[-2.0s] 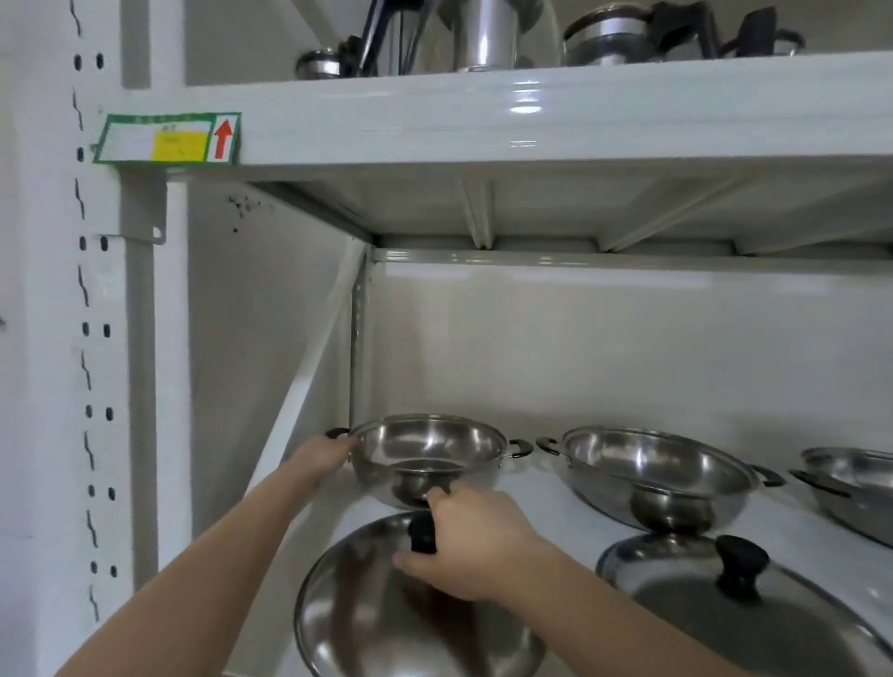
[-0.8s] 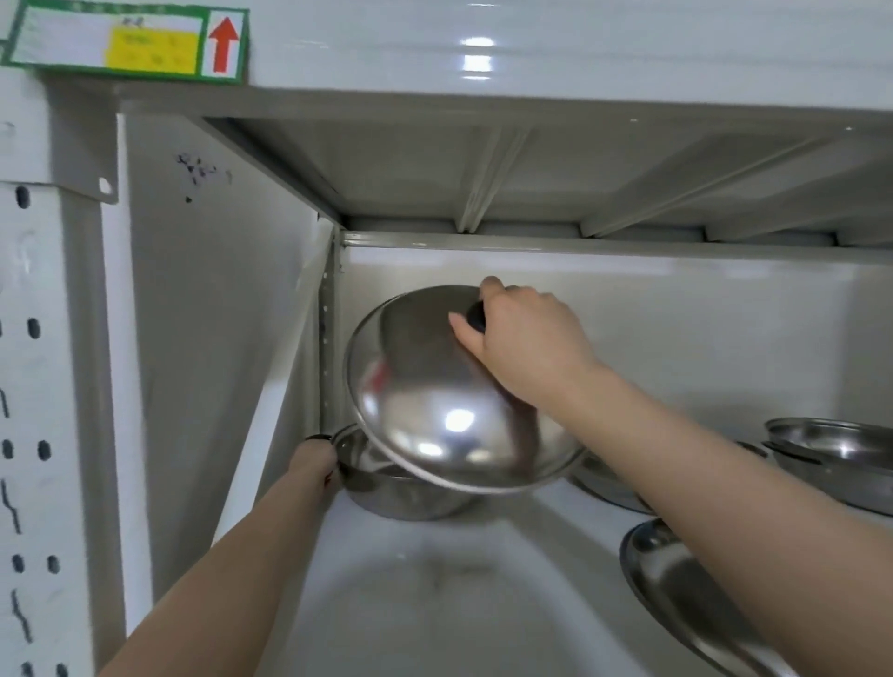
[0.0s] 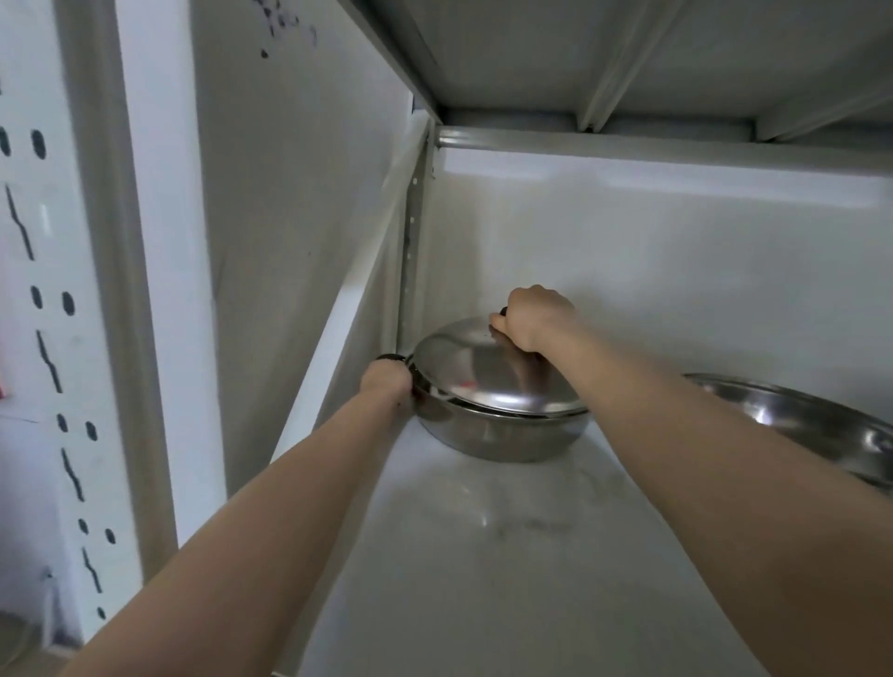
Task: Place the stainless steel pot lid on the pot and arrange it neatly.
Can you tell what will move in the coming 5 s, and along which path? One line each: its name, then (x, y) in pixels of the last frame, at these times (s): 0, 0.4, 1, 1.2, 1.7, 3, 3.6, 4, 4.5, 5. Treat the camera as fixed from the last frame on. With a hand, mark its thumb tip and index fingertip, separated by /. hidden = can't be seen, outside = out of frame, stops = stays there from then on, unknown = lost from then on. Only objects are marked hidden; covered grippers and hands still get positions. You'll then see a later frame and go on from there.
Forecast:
stainless steel lid with black knob: outside outside outside outside outside outside outside outside (839, 391) (805, 420)
right hand: (501, 314)/(518, 315) (490, 327)/(506, 327) (489, 330)/(504, 334) (482, 320)/(514, 330) (605, 366)/(599, 332) outside outside outside outside outside

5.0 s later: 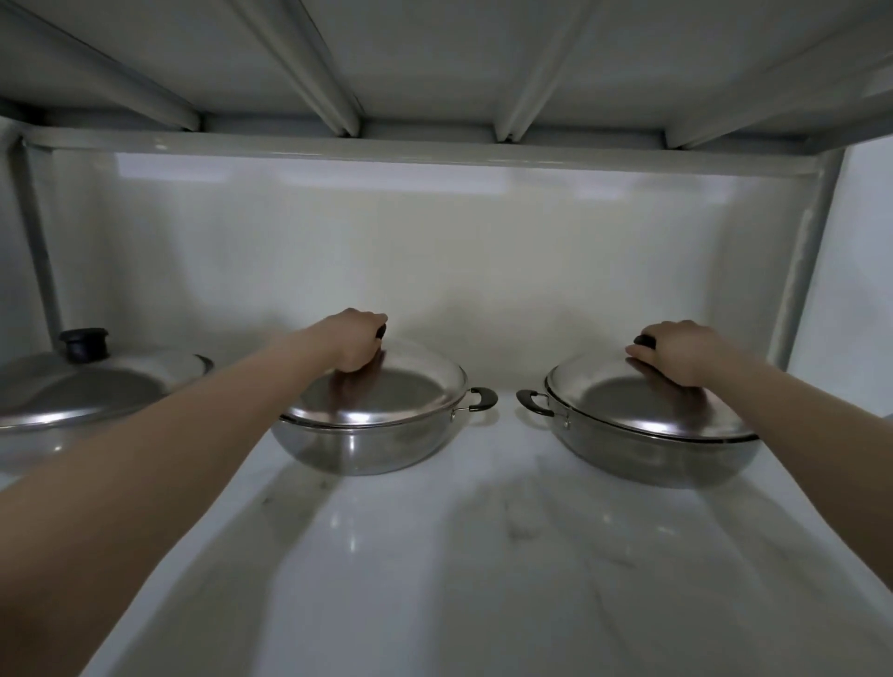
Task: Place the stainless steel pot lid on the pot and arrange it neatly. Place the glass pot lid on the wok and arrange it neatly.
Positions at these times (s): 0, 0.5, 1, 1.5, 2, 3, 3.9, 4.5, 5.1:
left hand: (372, 336)/(369, 341) (366, 343)/(363, 347) (367, 341)/(365, 334) (377, 338)/(379, 315) (378, 351)/(391, 321) outside outside outside outside
right hand: (628, 343)/(647, 346) (626, 348)/(646, 351) (628, 351)/(647, 353) (623, 344)/(645, 348) (649, 385)/(615, 331) outside outside outside outside

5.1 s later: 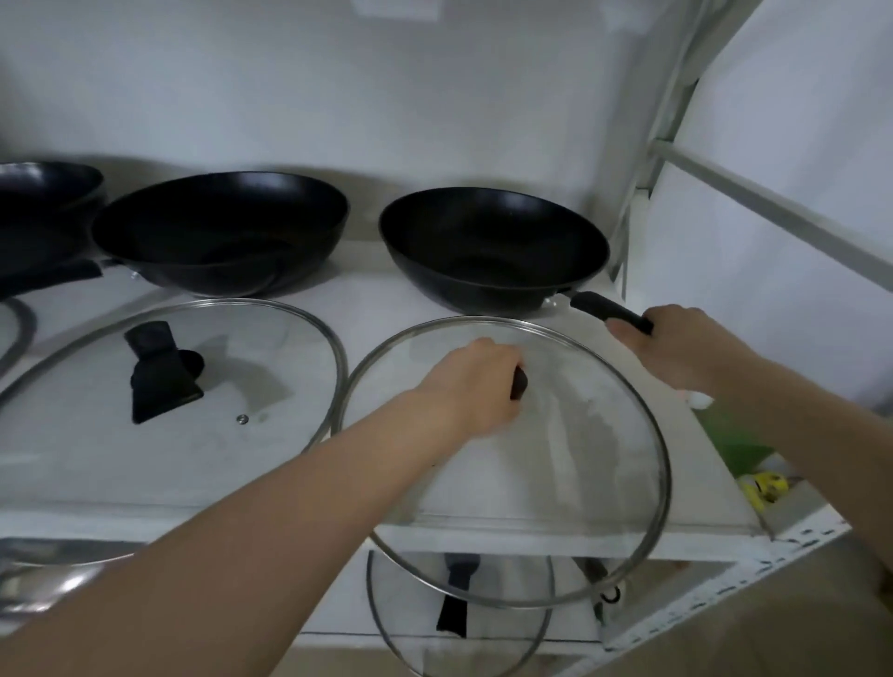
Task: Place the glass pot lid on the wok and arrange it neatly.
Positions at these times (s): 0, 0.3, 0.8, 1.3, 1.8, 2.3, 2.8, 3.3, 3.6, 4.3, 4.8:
glass lid with brown knob: (502, 458) (512, 473) (520, 518) (480, 224) (509, 217) (503, 237) (495, 240) (493, 240) (496, 240) (502, 237) (502, 237)
left hand: (515, 390)/(519, 370) (518, 410)/(521, 391) (532, 480)/(543, 425) (467, 217)/(468, 161) (518, 163)/(514, 132) (517, 192)/(518, 177) (506, 198)/(508, 185) (506, 201)/(511, 174) (499, 207)/(507, 168) (397, 243)/(412, 206) (133, 286)/(165, 258)
right hand: (612, 319)/(655, 352) (610, 316)/(656, 347) (610, 316)/(653, 348) (613, 313)/(647, 347) (613, 309)/(638, 336) (613, 307)/(641, 336) (613, 305)/(647, 335) (612, 307)/(643, 338) (610, 310)/(639, 342) (578, 287)/(594, 252) (399, 302)/(395, 247)

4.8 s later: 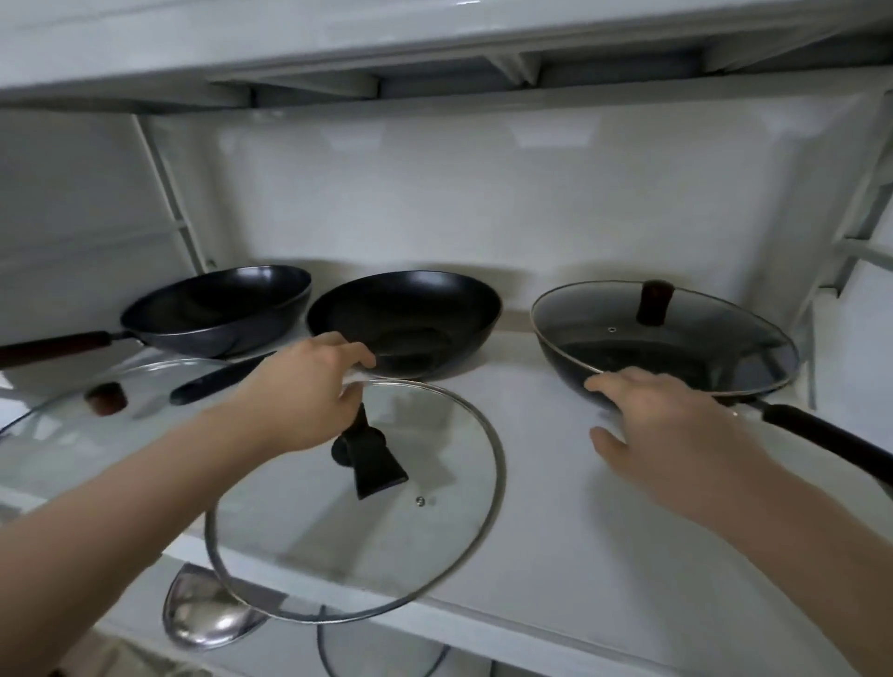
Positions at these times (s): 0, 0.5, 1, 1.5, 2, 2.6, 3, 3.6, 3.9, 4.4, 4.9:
glass lid with long black handle: (356, 498) (356, 498) (358, 504) (371, 521) (379, 310) (409, 310) (413, 313) (402, 314) stops
left hand: (360, 379)/(379, 355) (248, 379)/(270, 348) (250, 378)/(262, 353) (247, 374)/(271, 344) (242, 373)/(268, 341) (241, 369)/(269, 337) (243, 366)/(267, 332) (246, 370)/(268, 336) (239, 365)/(249, 353) (37, 371)/(50, 362) outside
right hand: (582, 411)/(575, 356) (382, 397)/(393, 359) (335, 438)/(371, 419) (351, 452)/(338, 433) (369, 252)/(365, 241) (393, 277)/(416, 265) (398, 282)/(420, 269) (398, 282)/(407, 286) (358, 280)/(378, 265) (207, 328)/(223, 309) (35, 375)/(69, 327)

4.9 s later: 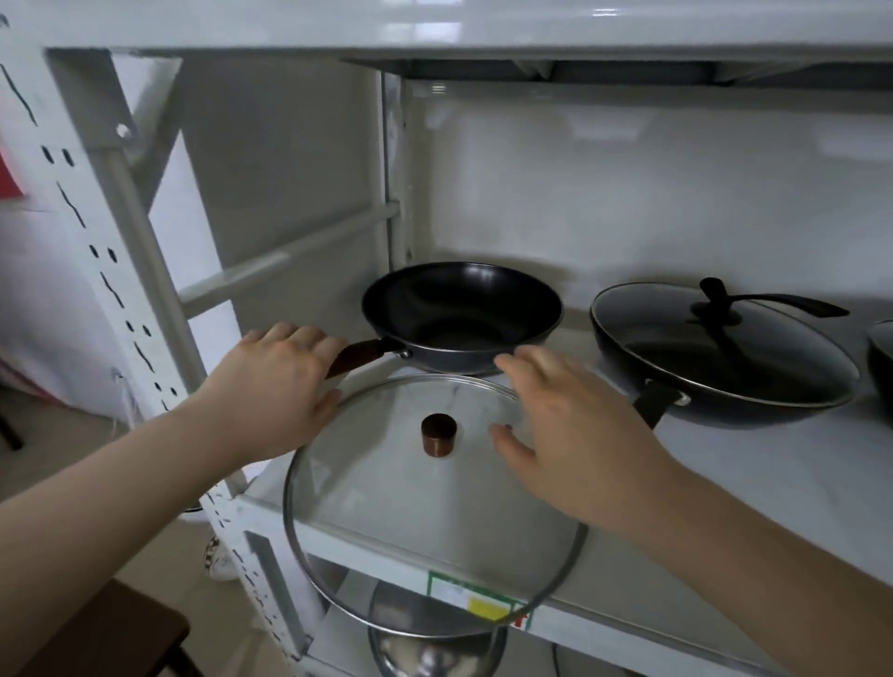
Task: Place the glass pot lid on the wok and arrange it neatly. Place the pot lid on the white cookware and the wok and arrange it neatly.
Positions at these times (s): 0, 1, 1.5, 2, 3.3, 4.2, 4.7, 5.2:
glass lid with brown knob: (437, 503) (449, 524) (430, 492) (444, 314) (461, 313) (452, 304) stops
left hand: (334, 399)/(321, 365) (332, 367)/(336, 338) (324, 368)/(338, 341) (333, 366)/(346, 333) (333, 370)/(341, 331) (322, 392)/(329, 347) (322, 443)/(334, 389) (334, 536)/(347, 474)
right hand: (490, 427)/(497, 359) (450, 485)/(464, 470) (461, 425)/(484, 444) (446, 244)/(467, 245) (447, 265)/(463, 266) (454, 333)/(460, 287) (488, 471)/(504, 400) (488, 544)/(502, 470)

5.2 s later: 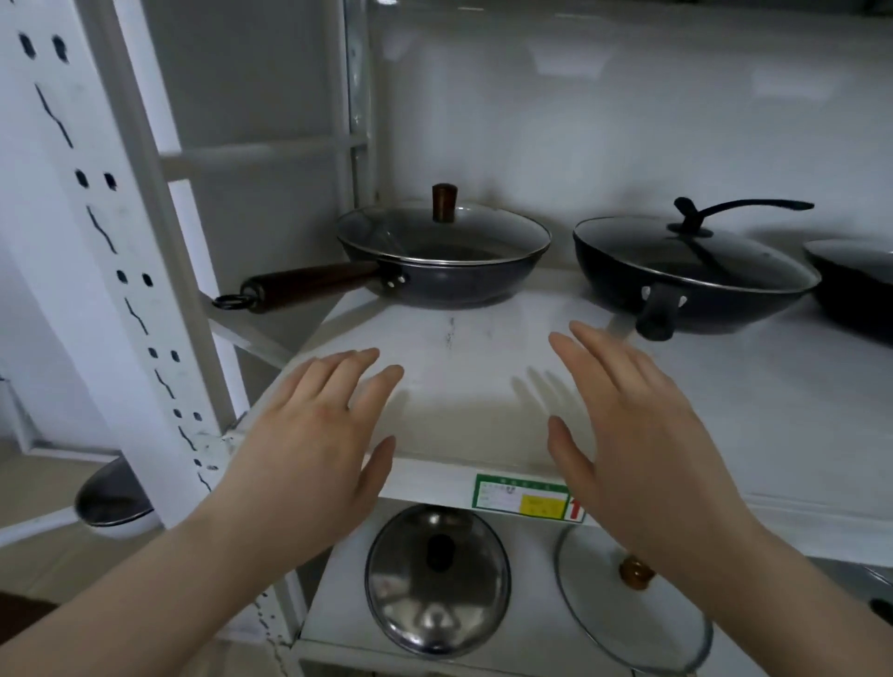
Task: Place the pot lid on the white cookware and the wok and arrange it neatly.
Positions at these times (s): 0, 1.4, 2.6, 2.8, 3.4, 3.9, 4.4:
small stainless steel lid with black knob: (438, 579) (438, 579) (435, 577) (444, 585) (472, 448) (443, 449) (441, 451)
left hand: (382, 439)/(378, 381) (394, 608)/(395, 561) (378, 438)/(374, 434) (379, 437)/(377, 429) (380, 429)/(386, 426) (379, 434)/(377, 429) (378, 436)/(376, 431)
right hand: (557, 422)/(561, 346) (506, 633)/(509, 580) (421, 549)/(438, 520) (435, 554)/(449, 530) (464, 412)/(484, 405) (441, 417)/(457, 413) (437, 420)/(452, 416)

